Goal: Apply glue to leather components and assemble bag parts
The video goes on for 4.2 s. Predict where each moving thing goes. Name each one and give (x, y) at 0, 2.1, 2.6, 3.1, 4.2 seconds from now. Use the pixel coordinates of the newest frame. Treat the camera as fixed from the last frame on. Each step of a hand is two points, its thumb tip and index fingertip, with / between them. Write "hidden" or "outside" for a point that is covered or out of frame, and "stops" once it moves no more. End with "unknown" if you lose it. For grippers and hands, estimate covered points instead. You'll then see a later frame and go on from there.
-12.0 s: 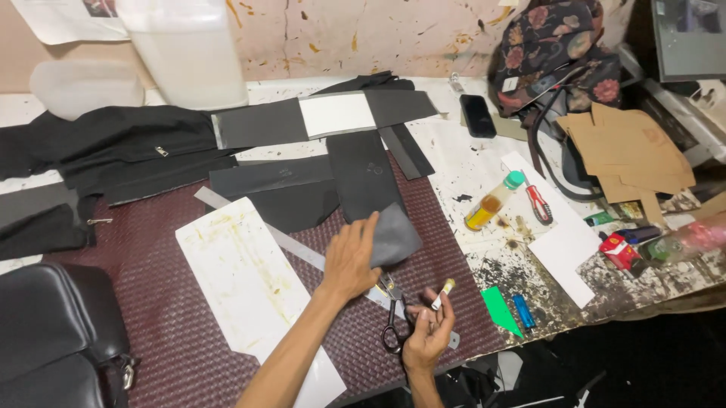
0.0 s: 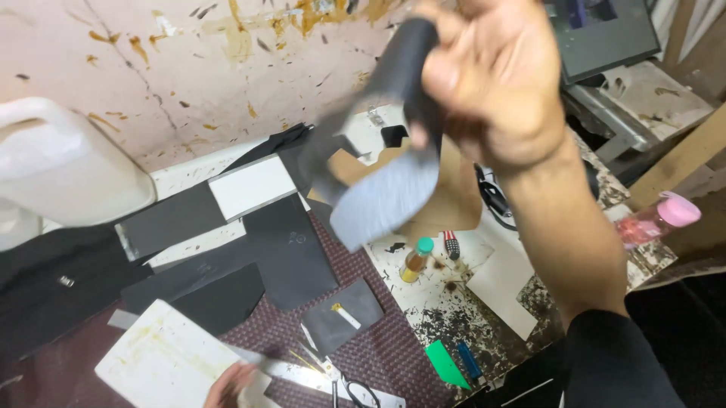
long black leather strip with grey backing: (391, 125) (373, 339) (373, 339) (373, 339) outside
long black leather strip with grey backing: hidden (493, 197) (551, 133) (398, 125) (241, 407)
right hand: (425, 74)/outside (492, 210)/(501, 201) (603, 98)/(623, 82) (369, 226)/(329, 53) (445, 339)/(443, 327)

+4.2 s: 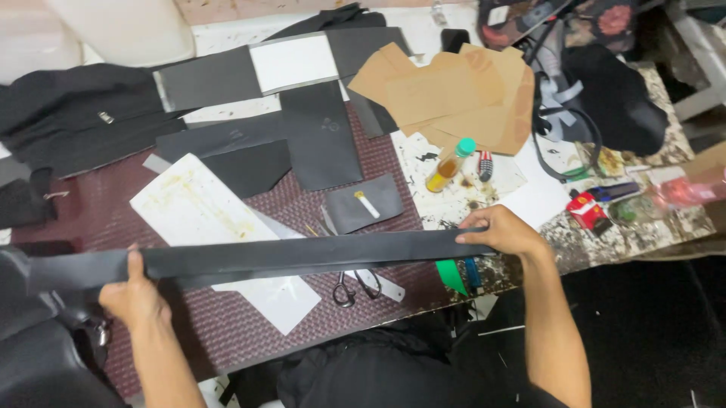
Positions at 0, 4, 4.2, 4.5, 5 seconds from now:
long black leather strip with grey backing: (261, 261) hidden hidden (288, 257) (299, 259)
right hand: (459, 240)/(458, 231) (638, 79)/(662, 71) (531, 163)/(535, 153) (418, 241)/(414, 233) (346, 287)/(342, 276)

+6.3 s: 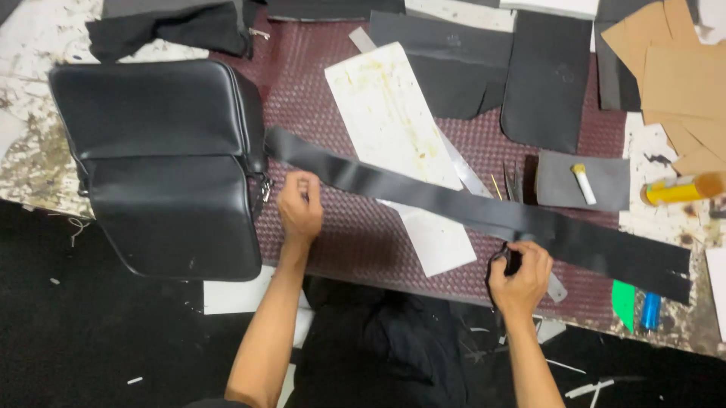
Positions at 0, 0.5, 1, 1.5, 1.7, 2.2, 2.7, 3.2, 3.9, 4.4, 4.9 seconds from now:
long black leather strip with grey backing: (471, 211) (471, 211) (471, 211) (471, 211) (471, 211) (471, 211) (471, 211) (471, 211) (448, 224) (437, 236) (437, 227)
black leather bag: (165, 168) (165, 168) (165, 168) (165, 168) (165, 168) (165, 168) (142, 154) (130, 133) (130, 143) stops
left hand: (315, 174)/(312, 178) (335, 188)/(338, 186) (339, 188)/(337, 188) (338, 191)/(337, 190) (337, 192)/(336, 191) (299, 210)/(271, 190) (215, 201)/(208, 170) (217, 179)/(198, 155) (373, 211)/(377, 186) (346, 212)/(359, 202) (275, 202)/(295, 184)
right hand: (503, 258)/(510, 249) (504, 264)/(513, 257) (504, 264)/(511, 257) (501, 264)/(508, 256) (499, 264)/(506, 256) (504, 262)/(507, 251) (506, 264)/(510, 252) (506, 266)/(510, 253) (462, 246)/(478, 226) (521, 269)/(525, 259) (599, 282)/(601, 274)

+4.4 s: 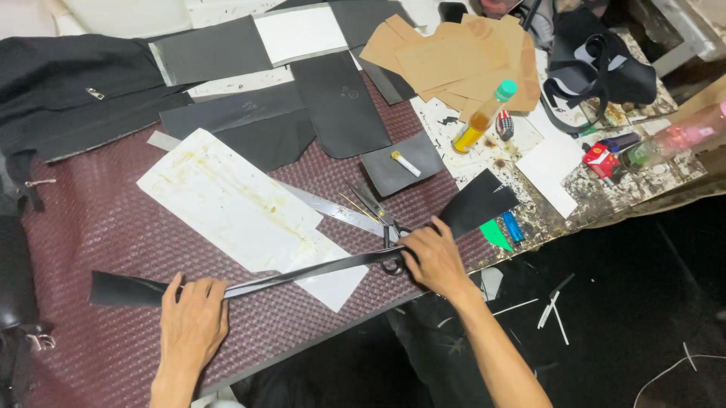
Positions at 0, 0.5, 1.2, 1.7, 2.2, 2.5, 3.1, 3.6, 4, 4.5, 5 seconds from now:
long black leather strip with grey backing: (318, 270) (307, 263) (312, 256) (310, 271) (300, 279) stops
black-handled scissors: (388, 230) (388, 230) (388, 230) (388, 230) (388, 230) (388, 230) (388, 230) (388, 230) (395, 240) (412, 264) (466, 318)
left hand: (221, 300)/(228, 283) (133, 339)/(146, 308) (40, 358)/(61, 366) (103, 380)/(88, 342) (250, 315)/(224, 288) (246, 312)/(226, 291) (243, 312)/(226, 292) (242, 313)/(227, 290) (239, 306)/(227, 286) (273, 295)/(254, 258) (268, 251)/(247, 215)
right hand: (401, 253)/(399, 243) (456, 226)/(454, 219) (534, 201)/(525, 184) (507, 239)/(510, 220) (395, 271)/(412, 256) (407, 264)/(426, 246) (409, 264)/(425, 246) (407, 270)/(423, 255) (404, 267)/(418, 251) (427, 281)/(426, 281) (488, 338)/(472, 341)

